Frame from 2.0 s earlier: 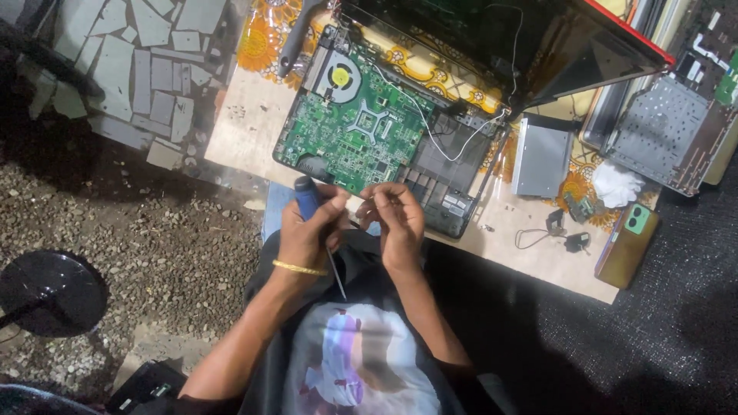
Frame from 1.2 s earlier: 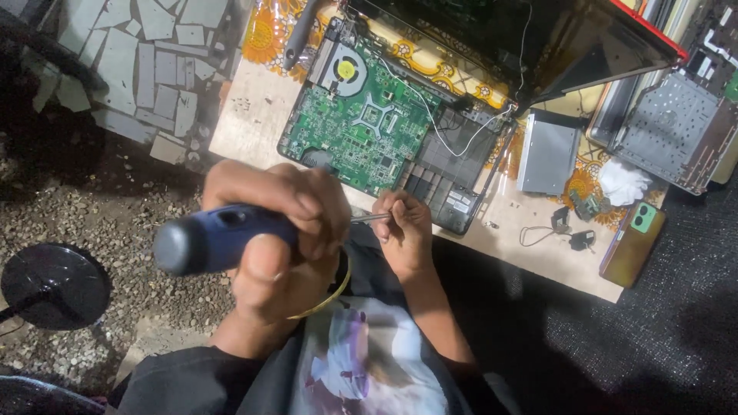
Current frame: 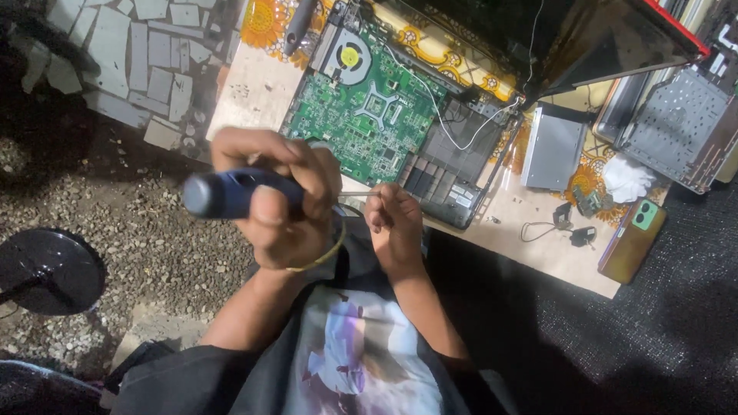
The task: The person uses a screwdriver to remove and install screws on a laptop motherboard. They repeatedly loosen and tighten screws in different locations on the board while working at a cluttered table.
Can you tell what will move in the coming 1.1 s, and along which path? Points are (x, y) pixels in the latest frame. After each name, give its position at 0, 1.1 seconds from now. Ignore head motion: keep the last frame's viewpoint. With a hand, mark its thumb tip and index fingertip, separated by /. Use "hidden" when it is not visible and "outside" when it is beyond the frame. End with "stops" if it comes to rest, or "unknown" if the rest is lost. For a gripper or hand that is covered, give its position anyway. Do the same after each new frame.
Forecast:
blue-handled screwdriver: (256, 194) (227, 57)
left hand: (283, 200)/(289, 170) (195, 48)/(192, 5)
right hand: (384, 193)/(377, 200) (373, 73)/(369, 62)

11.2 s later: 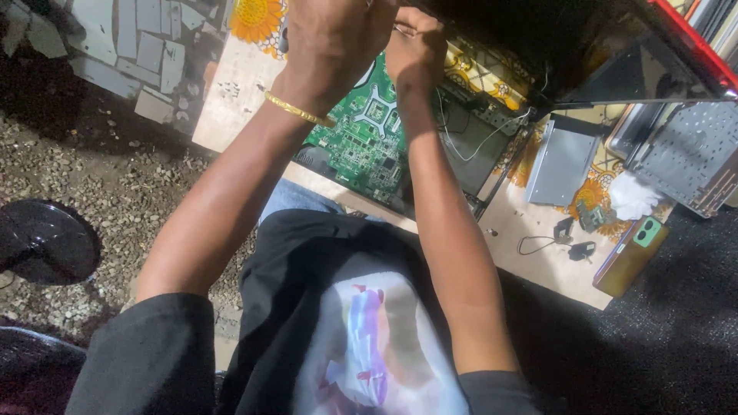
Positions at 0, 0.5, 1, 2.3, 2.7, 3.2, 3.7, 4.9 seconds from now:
blue-handled screwdriver: hidden hidden (214, 48) (314, 188) (236, 288) (246, 271) (239, 263) (174, 70)
right hand: (407, 34)/(383, 23) (409, 33)/(382, 29) (385, 28)/(390, 6) (354, 184)/(353, 178) (361, 195)/(353, 195) (352, 210)/(343, 214) (350, 215)/(346, 220) (376, 168)/(368, 160)

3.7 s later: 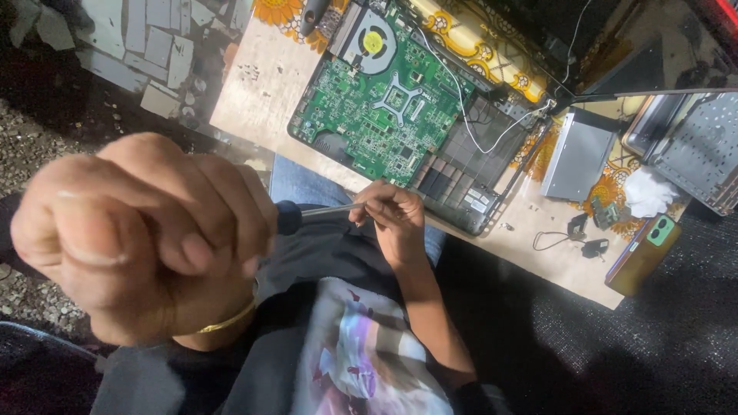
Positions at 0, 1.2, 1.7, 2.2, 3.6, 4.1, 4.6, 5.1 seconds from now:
blue-handled screwdriver: (284, 218) (225, 12) outside outside (408, 23) (424, 22) hidden hidden
left hand: (124, 219)/(183, 258) outside/(290, 33) unknown
right hand: (368, 203)/(364, 208) (394, 156)/(385, 150) (384, 149)/(380, 152) (383, 150)/(384, 152) (385, 45)/outside (408, 40)/outside (392, 55)/(387, 17) (419, 34)/(416, 14)

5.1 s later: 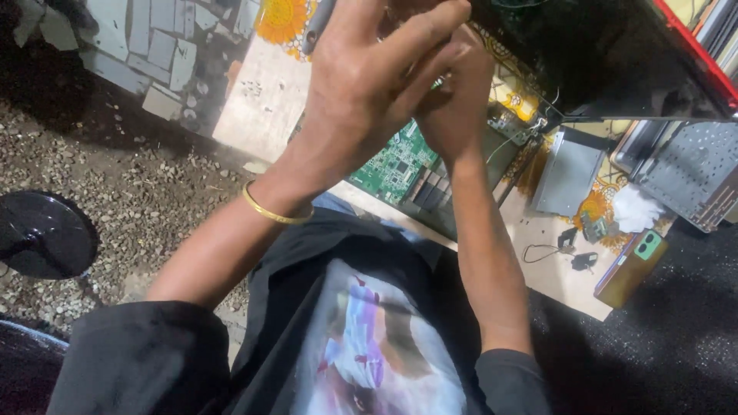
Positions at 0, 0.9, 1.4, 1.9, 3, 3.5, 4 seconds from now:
blue-handled screwdriver: hidden hidden (449, 32) hidden (402, 44) (423, 42) (173, 32)
left hand: (455, 41)/(454, 5) (427, 42)/(432, 4) (439, 56)/(454, 10) (439, 30)/(441, 18) (416, 50)/(418, 11) (433, 70)/(420, 13) outside
right hand: (415, 56)/(412, 37) (391, 66)/(395, 37) (406, 47)/(410, 43) (424, 44)/(414, 34) (373, 64)/(393, 44) (399, 54)/(404, 40) (402, 88)/(404, 87)

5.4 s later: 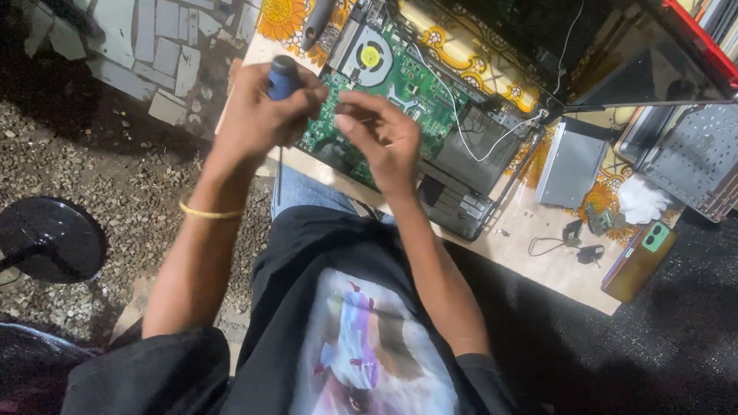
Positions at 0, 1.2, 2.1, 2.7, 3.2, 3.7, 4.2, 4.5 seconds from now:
blue-handled screwdriver: (281, 90) (198, 196) (171, 159) (196, 107) (228, 91) (253, 95) (263, 94) (300, 84)
left hand: (321, 90)/(319, 104) (209, 166)/(232, 172) (181, 117)/(205, 140) (230, 63)/(238, 97) (264, 56)/(267, 89) (292, 59)/(286, 93) (302, 70)/(268, 58) (311, 92)/(310, 40)
right hand: (341, 120)/(342, 103) (363, 154)/(357, 153) (362, 148)/(350, 132) (324, 120)/(328, 101) (324, 125)/(329, 105) (323, 121)/(331, 102) (326, 121)/(333, 102) (337, 119)/(335, 94)

